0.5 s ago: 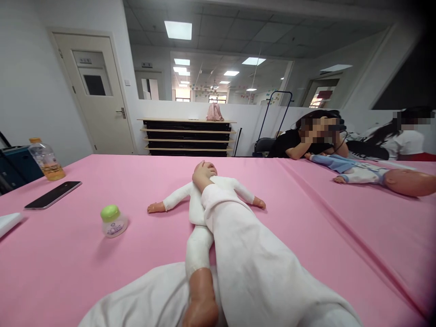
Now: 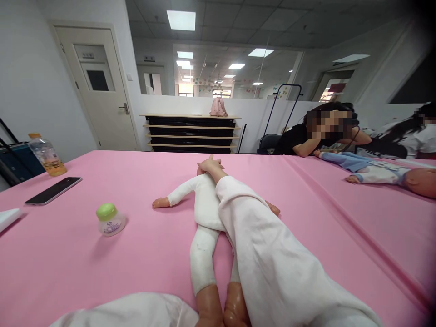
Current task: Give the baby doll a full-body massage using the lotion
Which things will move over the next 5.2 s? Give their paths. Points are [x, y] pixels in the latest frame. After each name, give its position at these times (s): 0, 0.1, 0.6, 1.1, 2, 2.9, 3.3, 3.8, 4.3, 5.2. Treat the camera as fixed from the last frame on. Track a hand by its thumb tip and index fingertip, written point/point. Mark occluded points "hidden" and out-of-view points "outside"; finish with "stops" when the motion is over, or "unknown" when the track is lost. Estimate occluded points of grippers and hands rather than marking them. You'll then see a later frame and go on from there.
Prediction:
baby doll in white bodysuit: [208, 207] [209, 207] [207, 201] [208, 200] [209, 196] stops
lotion bottle with green cap: [110, 220] [110, 220] [110, 220] [110, 220] [110, 220] [117, 212] [137, 211] [190, 220] [187, 210] [157, 205]
right hand: [197, 163]/[212, 158] [198, 162]/[212, 159] [210, 162]/[218, 164] [211, 159]/[212, 157] [204, 217]/[193, 206] [200, 214]/[187, 219] [201, 212]/[188, 219] [205, 202]/[187, 219] [205, 205]/[186, 219] [201, 230]/[200, 219]

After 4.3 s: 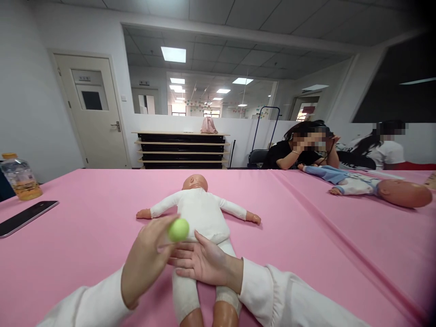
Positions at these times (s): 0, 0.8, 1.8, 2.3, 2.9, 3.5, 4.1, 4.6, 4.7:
lotion bottle with green cap: [174, 235] [139, 229] stops
left hand: [173, 237]/[182, 219] outside/[259, 296] [218, 237]/[226, 237] [210, 225]/[219, 224] [208, 236]/[217, 237] [199, 225]/[205, 230] [196, 225]/[204, 225] [200, 229]/[212, 229] [199, 226]/[210, 220]
right hand: [194, 227]/[173, 245] [189, 259]/[188, 245] [192, 207]/[182, 213] [196, 198]/[189, 194] [192, 209]/[184, 213] [193, 204]/[193, 208] [204, 195]/[201, 199] [194, 204]/[186, 198] [197, 200]/[193, 191]

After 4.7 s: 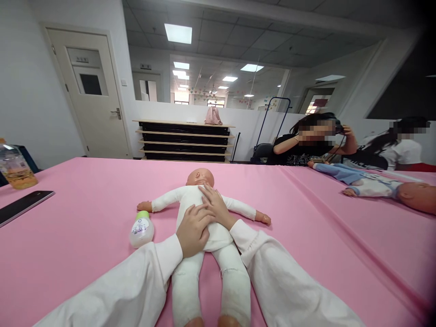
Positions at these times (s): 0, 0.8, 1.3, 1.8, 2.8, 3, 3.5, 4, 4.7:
left hand: [205, 227]/[217, 221] [200, 195]/[195, 184] [172, 199]/[161, 194] [179, 201]/[181, 192] [190, 314]/[211, 298] outside [179, 273]/[190, 251] [183, 302]/[199, 293] [182, 287]/[196, 274]
right hand: [203, 197]/[198, 187] [204, 197]/[207, 185] [225, 206]/[230, 198] [221, 207]/[217, 196] [219, 316]/[198, 300] [222, 323]/[201, 318] [220, 295]/[205, 278] [224, 289]/[207, 273] [224, 313]/[203, 295]

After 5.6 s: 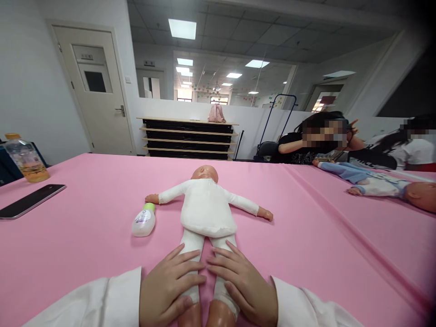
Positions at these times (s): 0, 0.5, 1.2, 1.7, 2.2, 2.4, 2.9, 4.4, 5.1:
left hand: [195, 301]/[210, 282] [188, 272]/[201, 254] [189, 282]/[203, 262] [192, 321]/[209, 312] [193, 284]/[206, 267] [193, 324]/[211, 313] [193, 279]/[205, 264] [187, 261]/[197, 245] [180, 251]/[189, 246]
right hand: [223, 286]/[207, 267] [232, 266]/[215, 253] [230, 269]/[218, 246] [230, 310]/[209, 296] [222, 276]/[209, 253] [227, 314]/[205, 292] [224, 271]/[212, 249] [225, 268]/[215, 241] [231, 267]/[225, 239]

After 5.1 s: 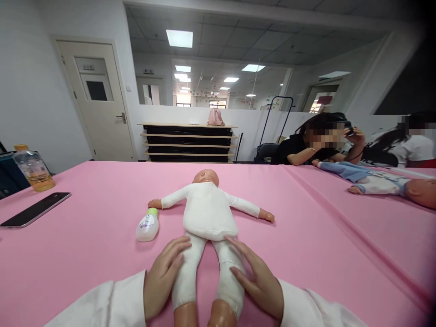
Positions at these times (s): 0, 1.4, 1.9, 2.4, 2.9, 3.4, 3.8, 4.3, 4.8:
left hand: [183, 254]/[192, 249] [179, 262]/[186, 271] [184, 286]/[189, 311] [194, 279]/[204, 277] [191, 265]/[199, 249] [180, 274]/[188, 291] [198, 291]/[209, 291] [192, 258]/[198, 251] [181, 271]/[182, 302]
right hand: [233, 268]/[226, 241] [241, 289]/[226, 258] [240, 311]/[217, 292] [227, 298]/[211, 273] [234, 277]/[223, 250] [248, 304]/[225, 282] [227, 307]/[209, 287] [232, 261]/[219, 251] [240, 309]/[220, 294]

